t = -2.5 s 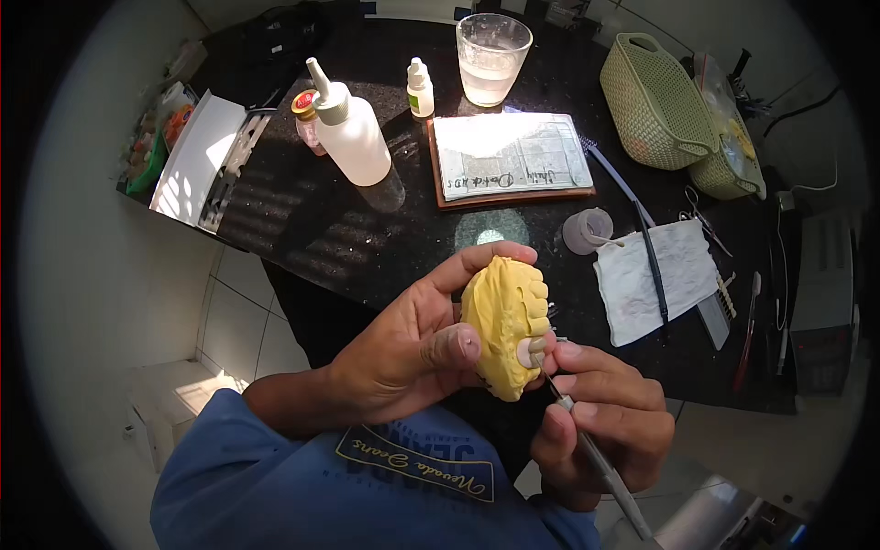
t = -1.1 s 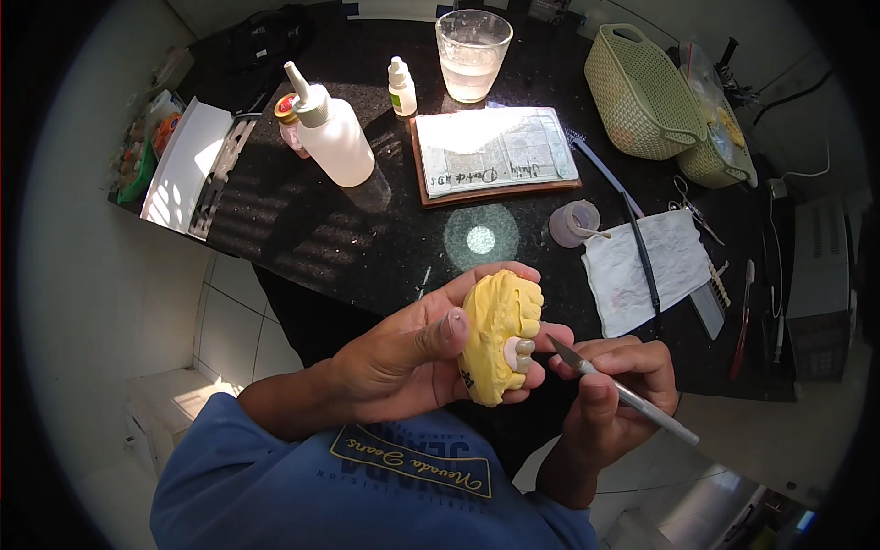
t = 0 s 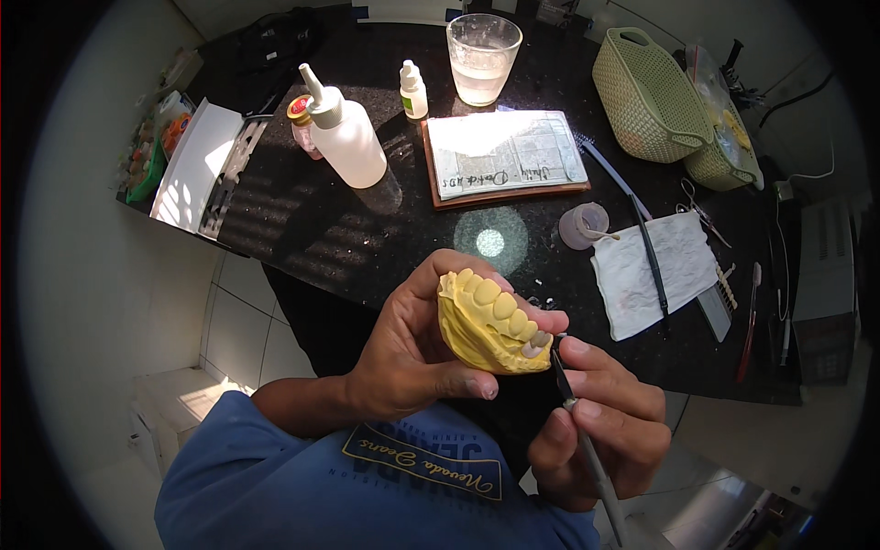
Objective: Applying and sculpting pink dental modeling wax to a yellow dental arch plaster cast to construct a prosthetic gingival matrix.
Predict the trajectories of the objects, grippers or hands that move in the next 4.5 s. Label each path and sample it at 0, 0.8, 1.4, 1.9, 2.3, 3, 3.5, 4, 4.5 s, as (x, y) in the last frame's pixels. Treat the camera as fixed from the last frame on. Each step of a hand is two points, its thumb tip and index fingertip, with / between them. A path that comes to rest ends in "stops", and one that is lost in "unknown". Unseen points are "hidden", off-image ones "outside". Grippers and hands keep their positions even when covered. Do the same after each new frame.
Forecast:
left hand: (491, 409)/(491, 275) (496, 414)/(484, 296) (497, 414)/(483, 295) (497, 414)/(483, 295) (497, 414)/(483, 293) (492, 395)/(482, 282) (494, 405)/(493, 297) (498, 399)/(488, 285) (492, 392)/(484, 280)
right hand: (539, 412)/(588, 404) (529, 410)/(572, 406) (529, 407)/(570, 403) (528, 409)/(571, 400) (526, 406)/(567, 401) (534, 410)/(574, 399) stops

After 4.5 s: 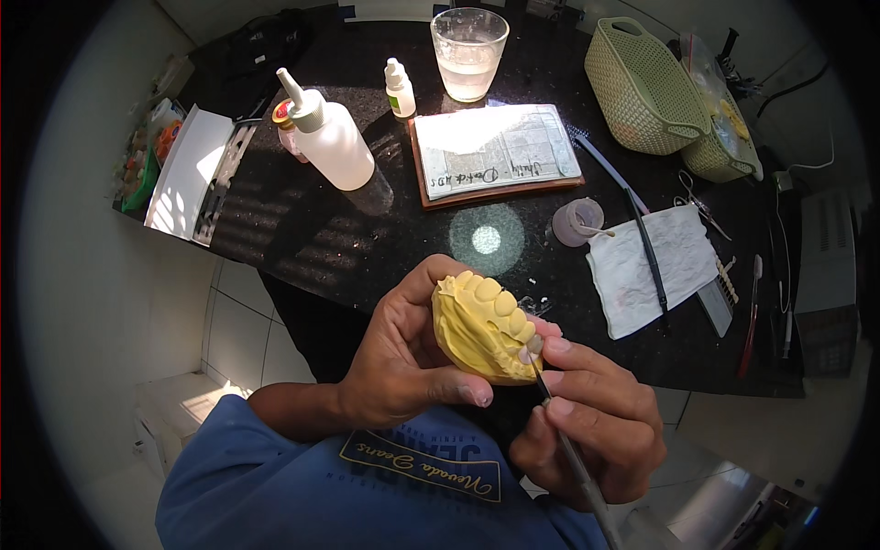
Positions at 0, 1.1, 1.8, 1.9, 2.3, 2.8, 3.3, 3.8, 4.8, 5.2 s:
yellow dental plaster cast: (484, 330) (494, 345) (497, 347) (497, 348) (495, 345) (495, 344) (497, 345) (497, 347) (493, 343) (500, 337)
metal craft knife: (573, 452) (586, 453) (625, 432) (625, 432) (613, 435) (611, 437) (612, 439) (612, 439) (627, 424) (624, 434)
left hand: (481, 399)/(473, 282) (440, 351)/(531, 294) (443, 330)/(526, 283) (442, 339)/(530, 286) (451, 354)/(529, 276) (448, 349)/(528, 281) (454, 351)/(530, 278) (454, 354)/(529, 279) (444, 316)/(529, 290) (448, 306)/(529, 284)
right hand: (524, 405)/(566, 399) (532, 420)/(573, 407) (546, 423)/(591, 392) (543, 424)/(592, 391) (523, 414)/(573, 391) (513, 416)/(569, 394) (513, 421)/(569, 394) (513, 421)/(570, 394) (551, 416)/(600, 392) (567, 415)/(594, 401)

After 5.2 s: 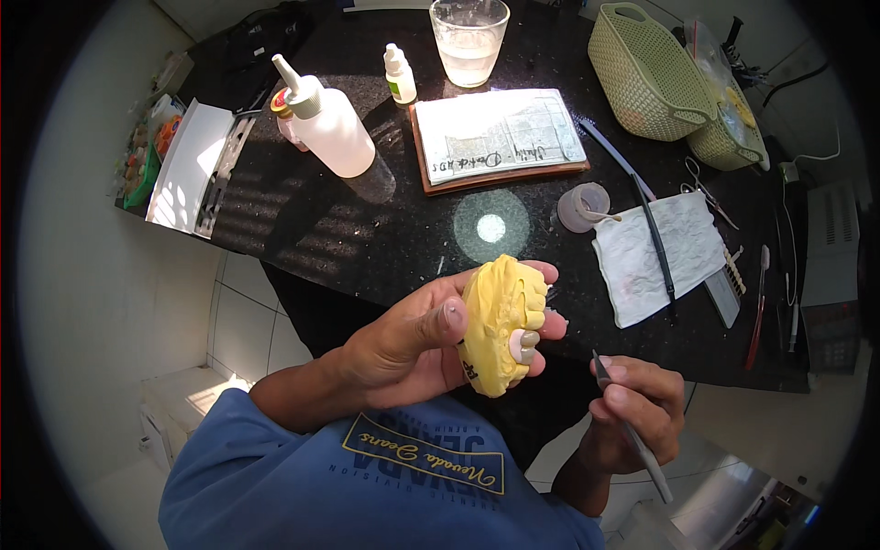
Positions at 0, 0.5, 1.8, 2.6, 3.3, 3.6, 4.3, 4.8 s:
metal craft knife: (630, 426) (611, 437) (588, 448) (646, 408) (591, 426) stops
left hand: (446, 292)/(532, 271) (454, 332)/(515, 255) (448, 365)/(524, 257) (435, 267)/(522, 280) (455, 257)/(525, 301) (459, 259)/(523, 313) (459, 256)/(529, 306) unknown
right hand: (572, 406)/(600, 391) (556, 411)/(603, 393) (525, 418)/(575, 407) (689, 433)/(637, 329) (512, 415)/(563, 391) (503, 413)/(554, 395) (504, 414)/(553, 391) (510, 405)/(559, 384)

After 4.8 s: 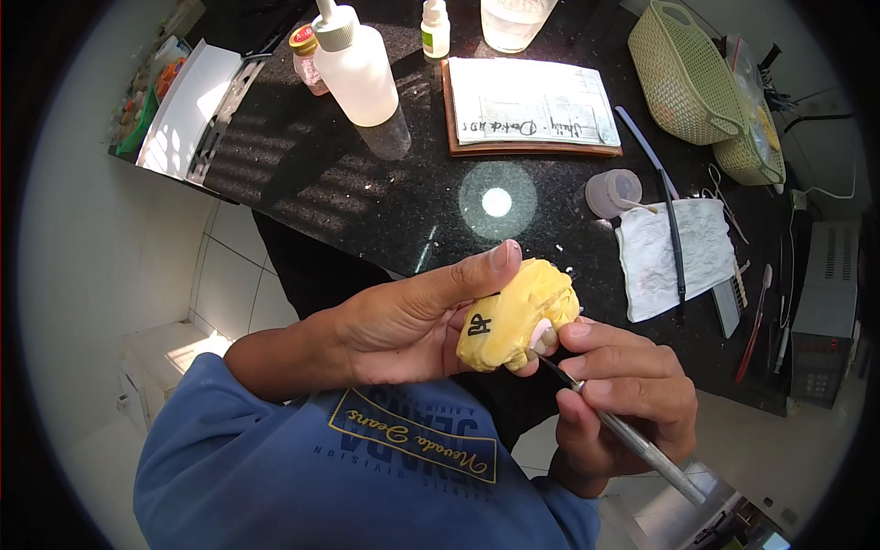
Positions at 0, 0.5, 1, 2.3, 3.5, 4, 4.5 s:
yellow dental plaster cast: (517, 317) (516, 318) (520, 309) (510, 291) stops
metal craft knife: (616, 428) (615, 427) (677, 418) (590, 427) stops
right hand: (531, 394)/(593, 376) (531, 395)/(592, 377) (653, 404)/(670, 367) (543, 414)/(608, 396) (549, 423)/(592, 394) (536, 412)/(590, 391) (541, 407)/(592, 389)

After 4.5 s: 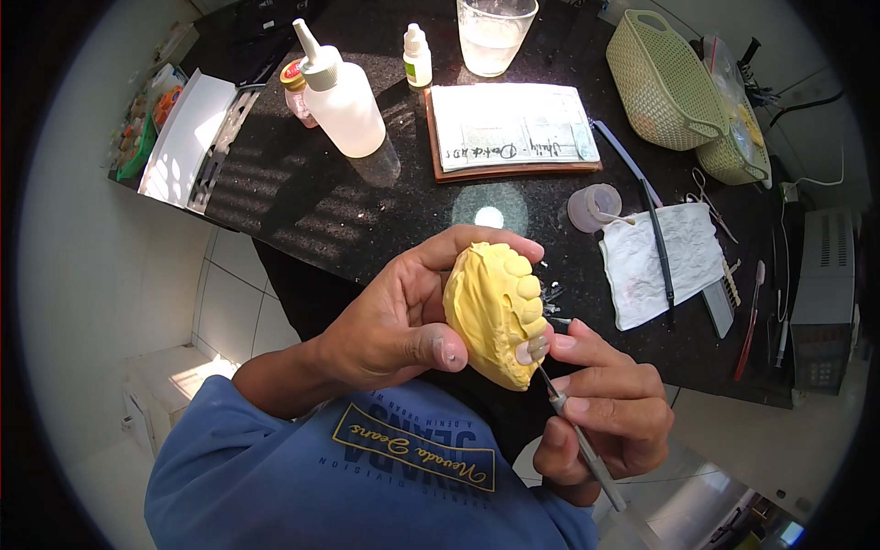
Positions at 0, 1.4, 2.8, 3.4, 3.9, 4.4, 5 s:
yellow dental plaster cast: (495, 313) (503, 318) (537, 258) (541, 279) (526, 286) (525, 280) (514, 290)
metal craft knife: (579, 436) (581, 436) (619, 342) (637, 306) (610, 309) (577, 399) (579, 418)
left hand: (453, 371)/(527, 242) (457, 332)/(534, 258) (533, 311)/(513, 224) (538, 336)/(534, 260) (544, 288)/(553, 250) (520, 305)/(552, 231) (516, 338)/(546, 240)
right hand: (529, 416)/(576, 397) (534, 413)/(577, 397) (572, 307)/(592, 268) (580, 291)/(611, 233) (543, 301)/(577, 234) (524, 389)/(590, 367) (521, 404)/(579, 393)

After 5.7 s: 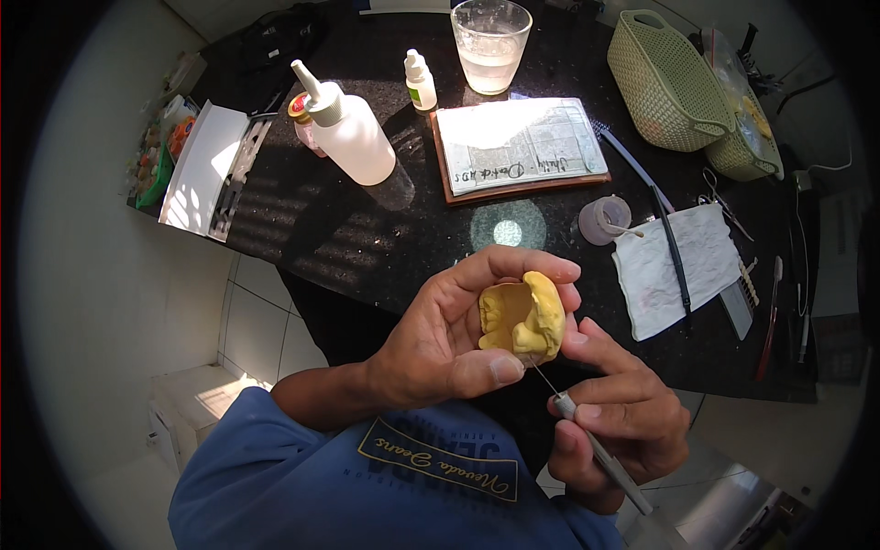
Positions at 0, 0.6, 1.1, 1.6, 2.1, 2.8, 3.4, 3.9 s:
left hand: (523, 376)/(559, 264) (523, 378)/(557, 263) (520, 375)/(554, 262) (517, 375)/(557, 260) (512, 376)/(556, 260) (521, 365)/(550, 255) (535, 347)/(570, 270) (520, 362)/(562, 275)
right hand: (538, 421)/(582, 406) (536, 420)/(582, 403) (556, 420)/(584, 399) (541, 415)/(588, 401) (543, 410)/(587, 398) (535, 414)/(582, 405) (555, 416)/(605, 403) (539, 413)/(581, 400)

